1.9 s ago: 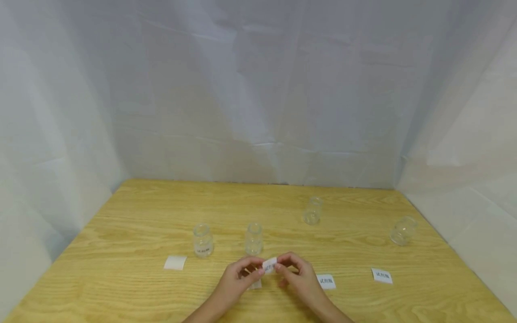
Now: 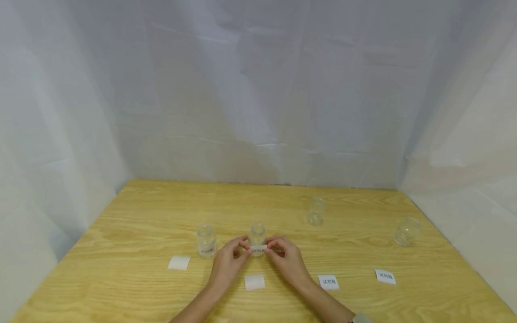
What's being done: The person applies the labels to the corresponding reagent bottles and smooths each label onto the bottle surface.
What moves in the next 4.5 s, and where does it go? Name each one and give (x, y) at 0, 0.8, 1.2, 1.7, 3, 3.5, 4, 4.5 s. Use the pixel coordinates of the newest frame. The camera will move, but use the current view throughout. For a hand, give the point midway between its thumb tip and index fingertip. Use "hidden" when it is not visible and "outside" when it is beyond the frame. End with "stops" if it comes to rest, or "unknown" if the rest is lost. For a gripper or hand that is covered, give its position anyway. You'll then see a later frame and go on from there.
left hand: (245, 247) (244, 246) (242, 243) (246, 236) stops

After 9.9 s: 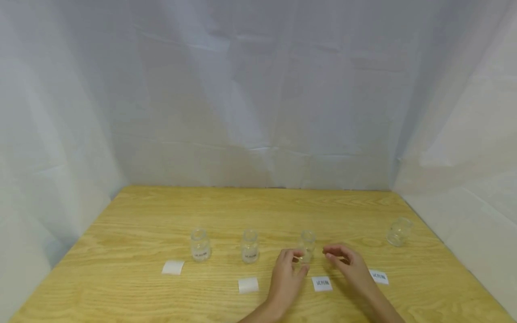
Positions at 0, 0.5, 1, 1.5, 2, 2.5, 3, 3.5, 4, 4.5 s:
white printed sticker label: (322, 284) (322, 284) (321, 283) (320, 281) (321, 278) (322, 271) (321, 273) (319, 271) (320, 269) (319, 266)
left hand: (299, 256) (306, 276) (306, 278) (307, 278) (306, 271) (306, 265) (307, 268) (310, 270) (309, 267) (302, 262)
right hand: (316, 248) (316, 274) (315, 277) (312, 276) (314, 266) (314, 259) (316, 261) (311, 269) (313, 267) (316, 264)

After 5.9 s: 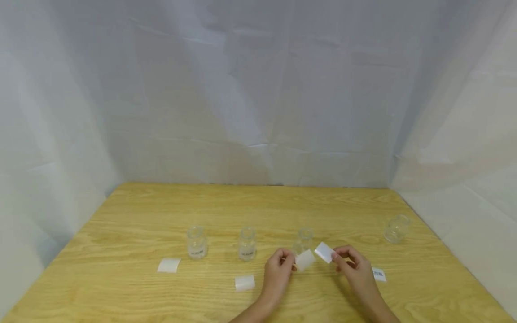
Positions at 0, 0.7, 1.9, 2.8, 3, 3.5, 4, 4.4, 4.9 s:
white printed sticker label: (325, 252) (326, 252) (320, 258) (314, 265) (315, 260) (316, 262) (312, 263) (309, 259) (306, 256)
blank label backing paper: (305, 260) (309, 286) stops
left hand: (287, 254) (291, 275) (300, 267) (307, 266) (304, 259) (302, 258) (296, 257) (294, 256) (292, 251)
right hand: (323, 249) (325, 248) (320, 255) (310, 261) (312, 257) (312, 258) (311, 258) (306, 255) (304, 252)

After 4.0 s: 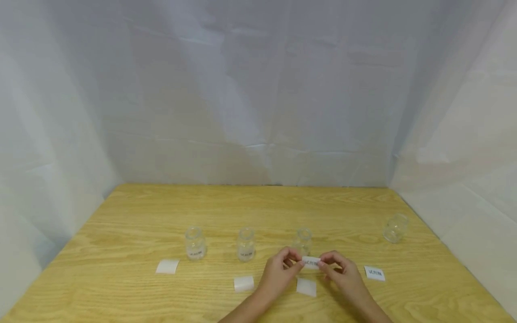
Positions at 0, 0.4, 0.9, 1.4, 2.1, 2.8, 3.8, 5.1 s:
white printed sticker label: (311, 263) (308, 259) (305, 256) stops
left hand: (295, 257) (293, 256) (291, 251) (290, 250) (289, 249) (288, 247) (292, 240) (290, 239)
right hand: (310, 258) (305, 255) (303, 252) (302, 251) (303, 251) (303, 249) (298, 243) (302, 240)

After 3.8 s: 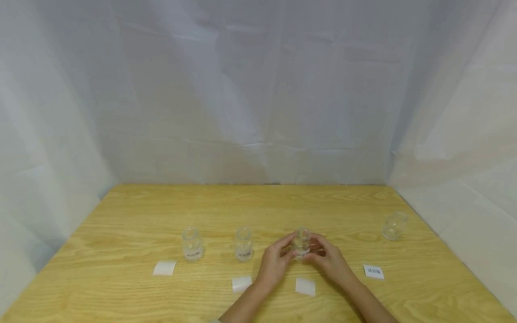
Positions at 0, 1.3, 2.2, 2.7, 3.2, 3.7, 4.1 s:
left hand: (290, 239) (289, 239) (287, 241) (287, 241) (287, 242) (284, 243) (282, 230)
right hand: (297, 243) (300, 239) (299, 243) (299, 243) (298, 243) (300, 243) (321, 228)

